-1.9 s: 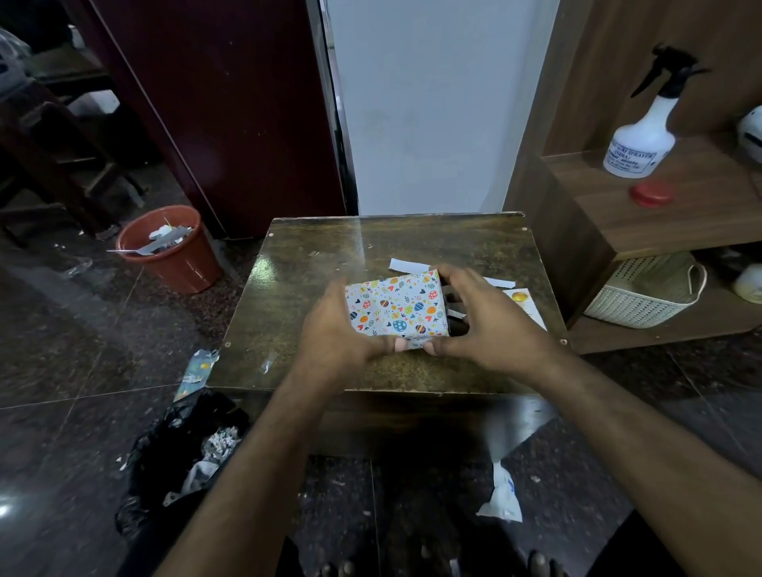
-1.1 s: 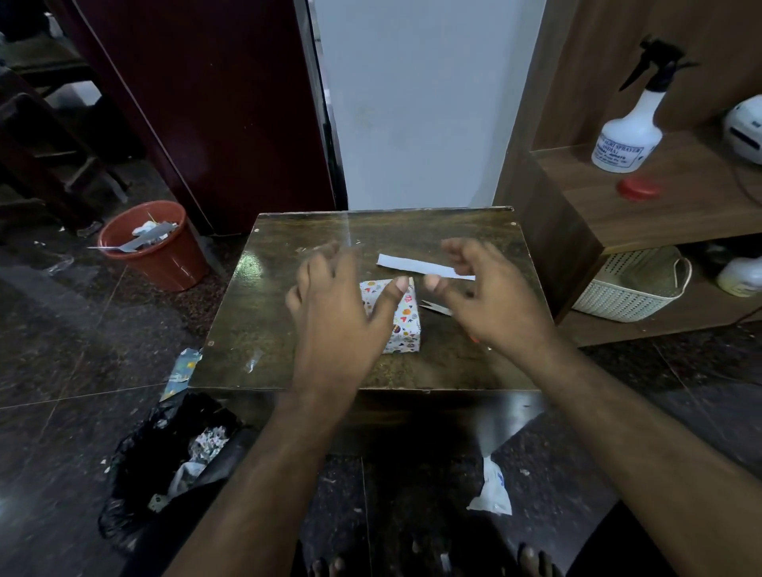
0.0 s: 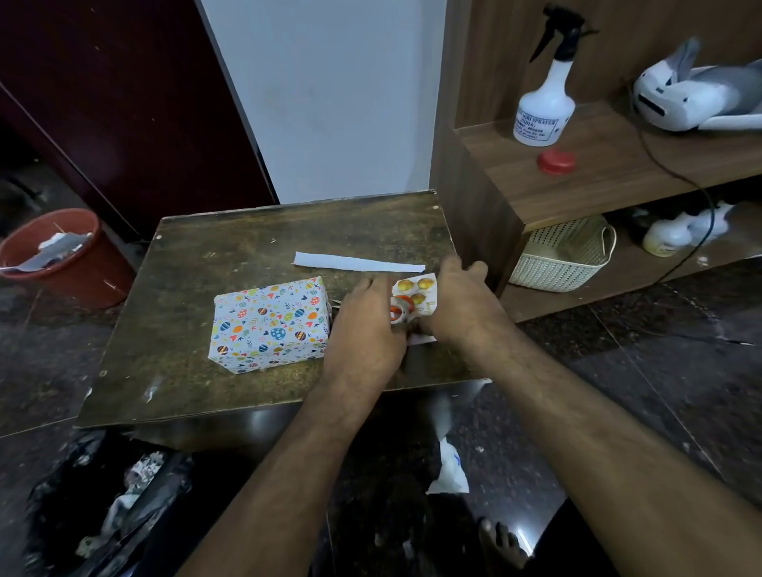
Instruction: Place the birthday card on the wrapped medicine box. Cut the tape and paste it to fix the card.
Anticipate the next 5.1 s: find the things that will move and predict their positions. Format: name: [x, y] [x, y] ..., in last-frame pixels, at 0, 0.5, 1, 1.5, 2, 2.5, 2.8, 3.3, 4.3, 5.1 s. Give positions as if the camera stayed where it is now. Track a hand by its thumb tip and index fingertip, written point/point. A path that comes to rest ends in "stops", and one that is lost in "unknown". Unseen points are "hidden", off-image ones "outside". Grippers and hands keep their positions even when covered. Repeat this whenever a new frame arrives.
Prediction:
birthday card: [416, 303] [422, 252] [352, 276] [252, 273] [227, 323] [240, 318] [244, 323] [266, 314] [244, 315] [244, 315]
small tape roll: [398, 312] [398, 312] hidden hidden hidden hidden hidden hidden [390, 322] [340, 262]
left hand: [400, 318]/[398, 286] [396, 322]/[383, 274] [379, 329]/[329, 224] [271, 315]/[224, 242] [207, 309]/[250, 280] [238, 297]/[228, 274] [279, 352]/[250, 298] [285, 337]/[265, 285] [378, 307]/[355, 251] [365, 290]/[340, 219]
right hand: [412, 325]/[440, 275] [436, 251]/[445, 228] [391, 236]/[372, 237] [314, 255]/[328, 212] [266, 341]/[265, 262] [264, 350]/[268, 255] [267, 341]/[269, 262] [287, 335]/[287, 258] [385, 357]/[369, 286] [347, 263]/[347, 248]

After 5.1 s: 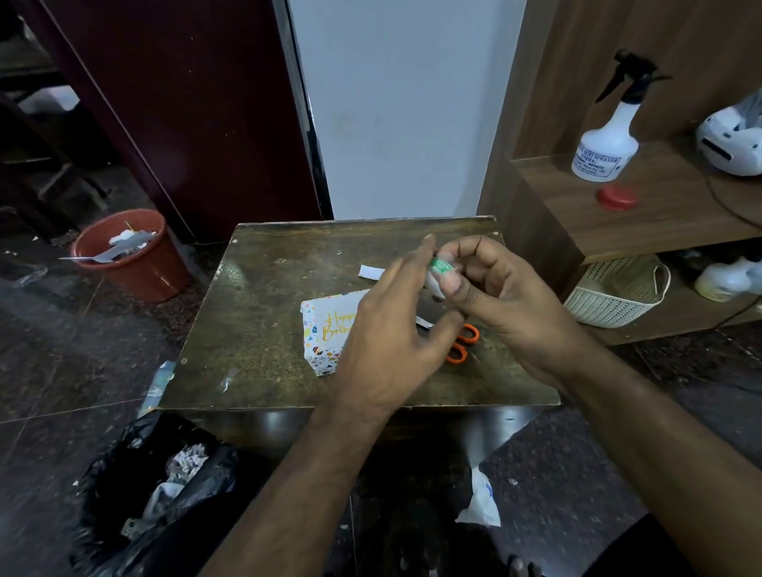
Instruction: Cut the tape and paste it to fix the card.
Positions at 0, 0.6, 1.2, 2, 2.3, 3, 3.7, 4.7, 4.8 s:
small tape roll: [439, 277] [440, 305] [419, 278] [378, 268] [382, 281] [403, 280] [406, 280] [418, 332] [421, 331]
strip of wrapping paper: [374, 274] [374, 274] [417, 240] [410, 269] [423, 307] [517, 336] stops
left hand: [449, 306]/[430, 238] [456, 309]/[451, 304] [439, 278]/[430, 283] [398, 265]/[386, 254] [407, 278]/[386, 256] [424, 280]/[405, 254] [430, 281]/[409, 254] [434, 337]/[434, 274] [435, 340]/[432, 269]
right hand: [441, 280]/[436, 265] [448, 267]/[449, 275] [426, 260]/[427, 236] [422, 282]/[422, 265] [433, 323]/[435, 299] [438, 371]/[457, 316] [438, 355]/[459, 328] [425, 306]/[424, 304] [425, 310]/[426, 300]

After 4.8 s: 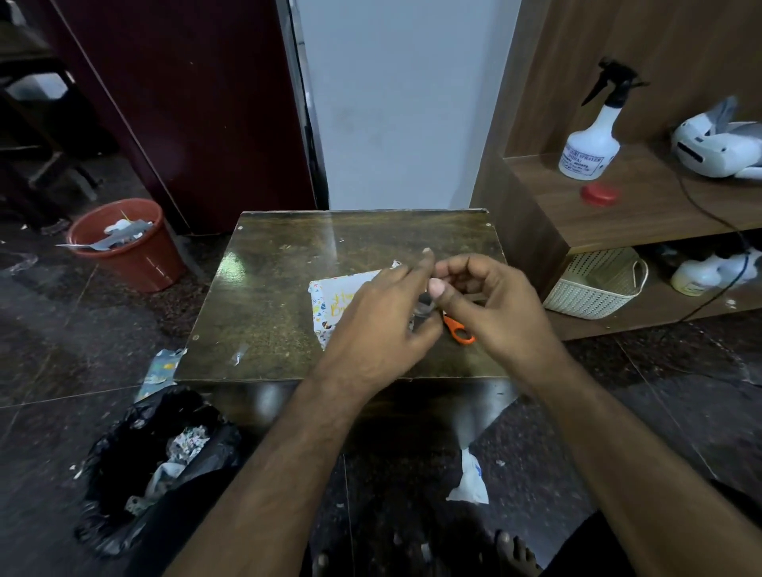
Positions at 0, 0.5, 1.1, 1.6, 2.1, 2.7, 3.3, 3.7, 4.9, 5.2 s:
small tape roll: [423, 306] [453, 287] [469, 292] [457, 290] [443, 290] [443, 290] [431, 279] [418, 273] [394, 279] [407, 284]
orange-handled scissors: [454, 325] [454, 325] [454, 325] [454, 325] [454, 325] [451, 330] [472, 268] [438, 290] [447, 278] [440, 301]
left hand: [436, 313]/[433, 250] [476, 277]/[449, 309] [489, 285]/[472, 248] [470, 282]/[473, 263] [461, 284]/[454, 256] [457, 283]/[451, 253] [448, 267]/[440, 240] [433, 260]/[425, 233] [410, 275]/[403, 242] [419, 282]/[413, 251]
right hand: [428, 285]/[428, 277] [459, 243]/[460, 247] [466, 243]/[466, 253] [476, 234]/[468, 244] [459, 326]/[458, 299] [449, 328]/[462, 316] [467, 286]/[474, 275] [435, 306]/[447, 293] [450, 305]/[445, 290] [443, 332]/[441, 309]

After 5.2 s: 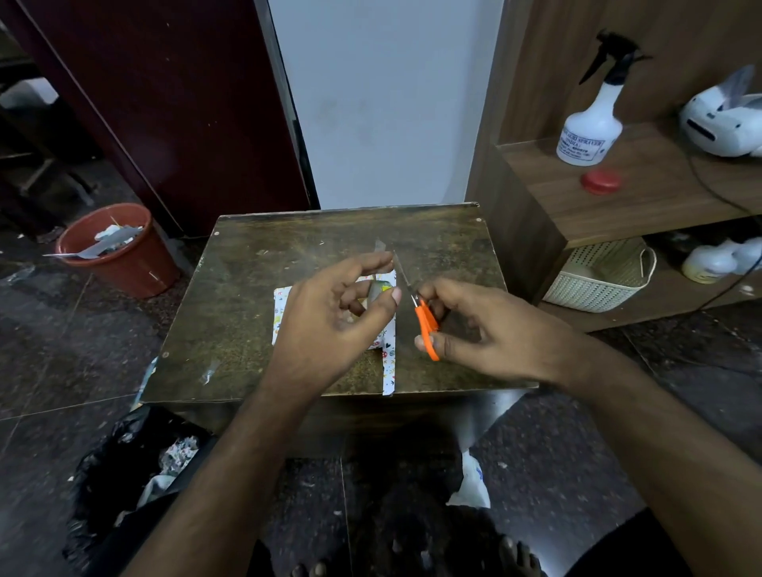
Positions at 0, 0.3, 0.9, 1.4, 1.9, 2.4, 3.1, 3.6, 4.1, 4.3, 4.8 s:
small tape roll: [379, 294] [381, 301] [385, 310] [384, 308] [383, 299] [376, 297] [378, 300] [384, 292] [387, 283] [383, 279] [427, 292]
orange-handled scissors: [419, 309] [433, 320] [435, 326] [433, 324] [427, 295] [409, 314] stops
left hand: [392, 292]/[385, 257] [397, 301]/[393, 267] [402, 312]/[405, 274] [397, 314]/[393, 270] [399, 301]/[391, 252] [389, 299]/[383, 253] [401, 303]/[379, 229] [403, 297]/[365, 234] [413, 289]/[371, 216] [403, 282]/[361, 213] [398, 274]/[359, 215]
right hand: [421, 345]/[419, 319] [441, 355]/[433, 338] [445, 355]/[435, 344] [438, 356]/[438, 344] [429, 308]/[442, 303] [416, 302]/[415, 301] [387, 284]/[386, 283] [396, 265]/[397, 274] [411, 255]/[399, 286] [397, 261]/[387, 296] [417, 304]/[432, 298]

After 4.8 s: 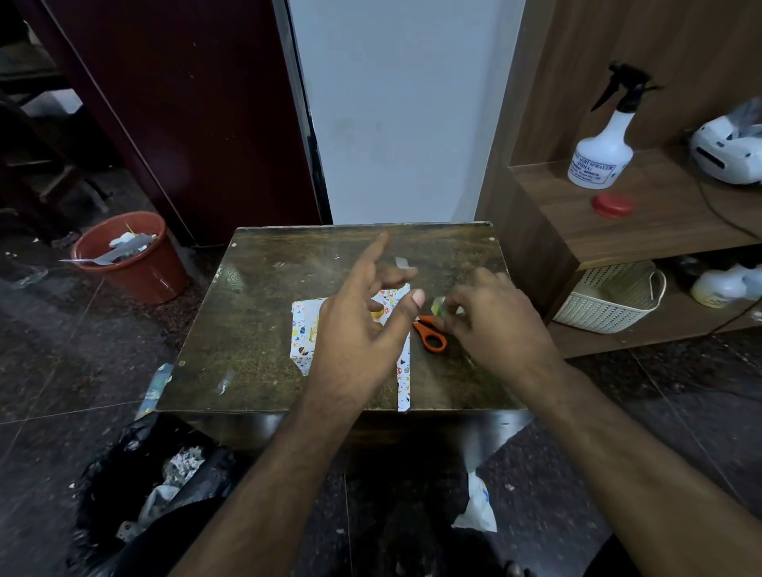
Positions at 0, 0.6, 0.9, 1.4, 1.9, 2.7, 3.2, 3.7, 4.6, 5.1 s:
small tape roll: [443, 309] hidden hidden hidden hidden [427, 319] [427, 319] [427, 319] [427, 319] [437, 319]
left hand: [419, 292]/[382, 233] [384, 282]/[382, 248] [362, 282]/[353, 248] [292, 275]/[302, 274] [318, 295]/[317, 303] [296, 292]/[300, 305] [305, 311]/[276, 277] [303, 314]/[301, 291] [295, 307]/[288, 307] [371, 290]/[373, 292]
right hand: [433, 321]/[447, 316] [395, 270]/[389, 303] [376, 269]/[374, 282] [336, 268]/[335, 277] [326, 286]/[325, 281] [318, 281]/[323, 293] [307, 279]/[316, 289] [302, 281]/[316, 285] [347, 275]/[342, 277] [442, 309]/[443, 308]

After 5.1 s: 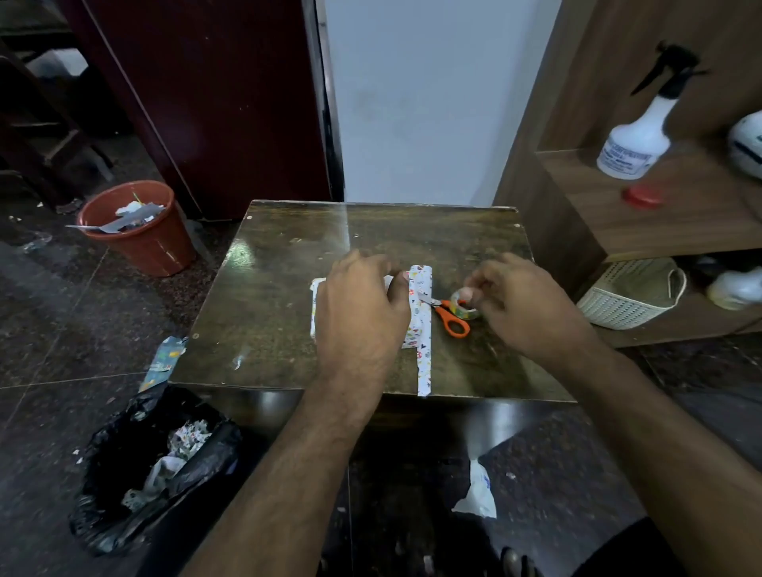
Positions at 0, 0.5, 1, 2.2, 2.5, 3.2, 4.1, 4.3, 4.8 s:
small tape roll: [464, 303] [470, 271] [457, 272] [475, 289] [468, 286] [441, 289] [425, 287] stops
orange-handled scissors: [445, 314] [445, 314] [445, 314] [445, 314] [445, 314] [455, 320] [468, 307] stops
left hand: [398, 270]/[398, 272] [444, 273]/[437, 250] [475, 292]/[451, 237] [489, 284]/[487, 254] [485, 282]/[482, 245] [461, 282]/[453, 244] [438, 284]/[442, 240] [441, 285]/[447, 243] [445, 287]/[451, 244]
right hand: [467, 294]/[468, 293] [463, 281]/[468, 282] [478, 271]/[455, 262] [491, 242]/[480, 245] [483, 266]/[471, 262] [451, 321]/[464, 312] [464, 333]/[453, 308] [472, 334]/[456, 305] [481, 328]/[462, 305]

